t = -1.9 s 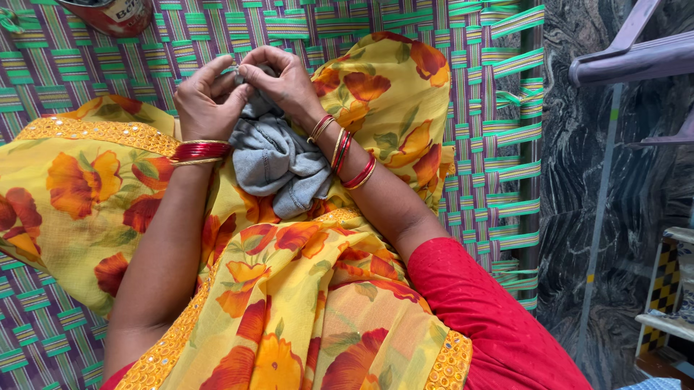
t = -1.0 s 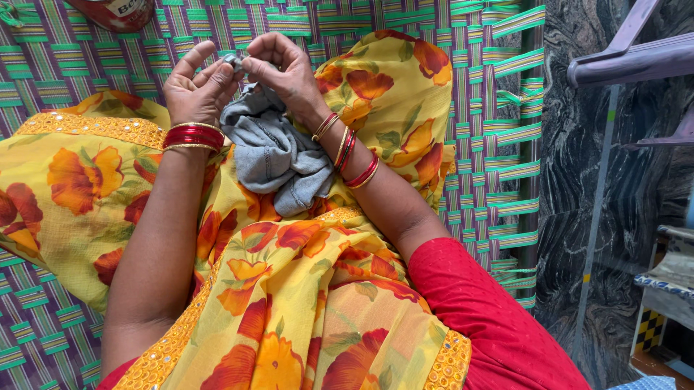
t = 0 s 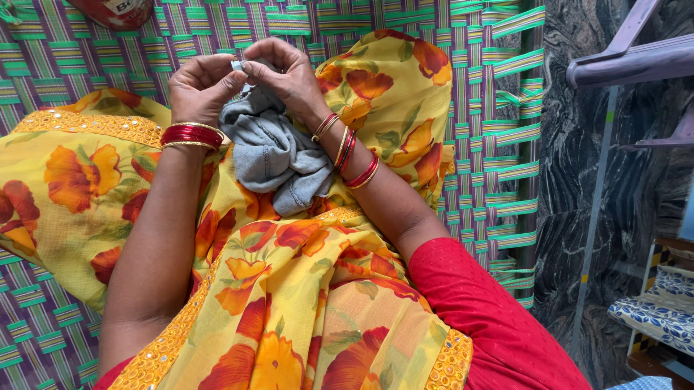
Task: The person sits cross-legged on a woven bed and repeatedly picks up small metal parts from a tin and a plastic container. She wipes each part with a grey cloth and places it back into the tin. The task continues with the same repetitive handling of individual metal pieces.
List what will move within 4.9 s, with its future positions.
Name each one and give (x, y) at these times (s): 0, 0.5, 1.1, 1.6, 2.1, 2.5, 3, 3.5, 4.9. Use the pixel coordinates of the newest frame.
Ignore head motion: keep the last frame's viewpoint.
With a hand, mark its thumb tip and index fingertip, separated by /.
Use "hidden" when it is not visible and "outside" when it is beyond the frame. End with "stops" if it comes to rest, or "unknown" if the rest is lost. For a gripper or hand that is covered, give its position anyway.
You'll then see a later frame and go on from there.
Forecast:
grey cloth: (274, 152) (276, 153) (268, 166) (270, 172) (262, 160) (273, 156) (278, 147) stops
steel bolt: hidden hidden hidden outside (183, 41) (230, 66) (236, 56) (240, 60) (231, 67)
left hand: (239, 74)/(229, 60) (242, 73)/(230, 57) outside outside (181, 49)/(185, 43) (234, 74)/(241, 73) (237, 64)/(245, 63) (239, 68)/(244, 68) (229, 62)/(242, 81)
right hand: (248, 65)/(245, 58) (248, 69)/(245, 66) (221, 109)/(221, 104) (228, 138)/(213, 130) (228, 91)/(223, 92) (238, 63)/(233, 55) (245, 57)/(240, 46) (249, 46)/(244, 37) (236, 73)/(239, 63)

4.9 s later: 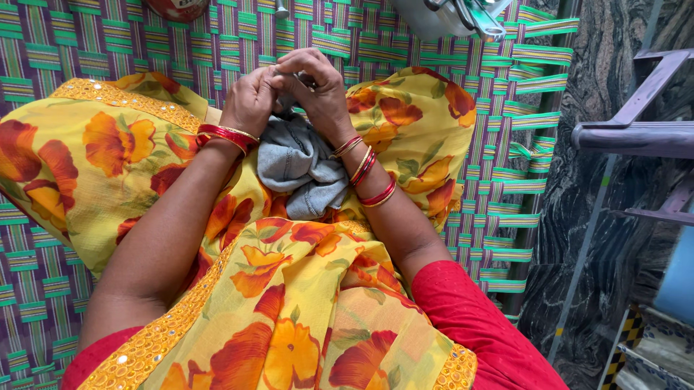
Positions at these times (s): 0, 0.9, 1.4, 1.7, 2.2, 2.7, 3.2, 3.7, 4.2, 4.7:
steel bolt: (273, 74) (281, 76) (271, 74) (276, 73) (275, 76) (279, 74) (275, 77) (274, 72) (283, 70) (250, 43)
left hand: (272, 68)/(278, 87) (286, 74)/(275, 82) (262, 54)/(267, 88) (284, 67)/(274, 73) (271, 61)/(270, 97) (281, 67)/(268, 80) (264, 59)/(266, 97) (267, 64)/(271, 96) (278, 69)/(282, 98) (280, 88)/(269, 87)
right hand: (278, 80)/(282, 71) (292, 65)/(287, 55) (283, 79)/(285, 55) (291, 73)/(291, 56) (285, 86)/(284, 64) (285, 82)/(286, 63) (280, 89)/(279, 66) (286, 74)/(275, 58) (293, 69)/(286, 65) (287, 76)/(277, 77)

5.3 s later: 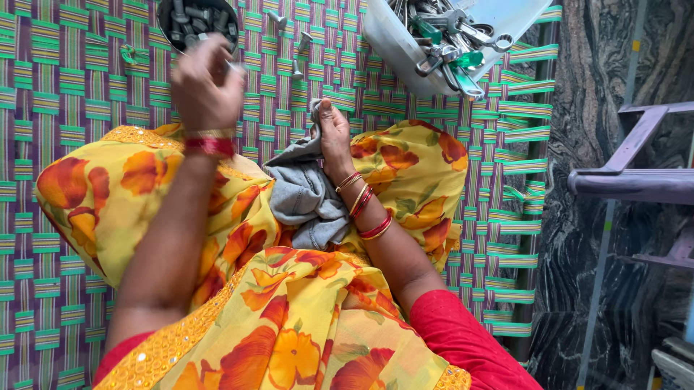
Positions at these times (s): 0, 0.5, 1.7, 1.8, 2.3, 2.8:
grey cloth: (306, 195) (302, 194) (307, 191) (306, 191) (289, 200) (291, 198)
steel bolt: (296, 70) (295, 76) (311, 117) (312, 120) hidden hidden
left hand: (244, 67)/(228, 39) (285, 73)/(287, 74) (307, 126)/(307, 101) (312, 127)/(315, 108) (198, 14)/outside (287, 45)/(282, 37)
right hand: (324, 104)/(313, 114) (331, 107)/(330, 101) (316, 101)/(303, 106) (316, 98)/(303, 109) (279, 116)/(269, 131) (314, 108)/(313, 107)

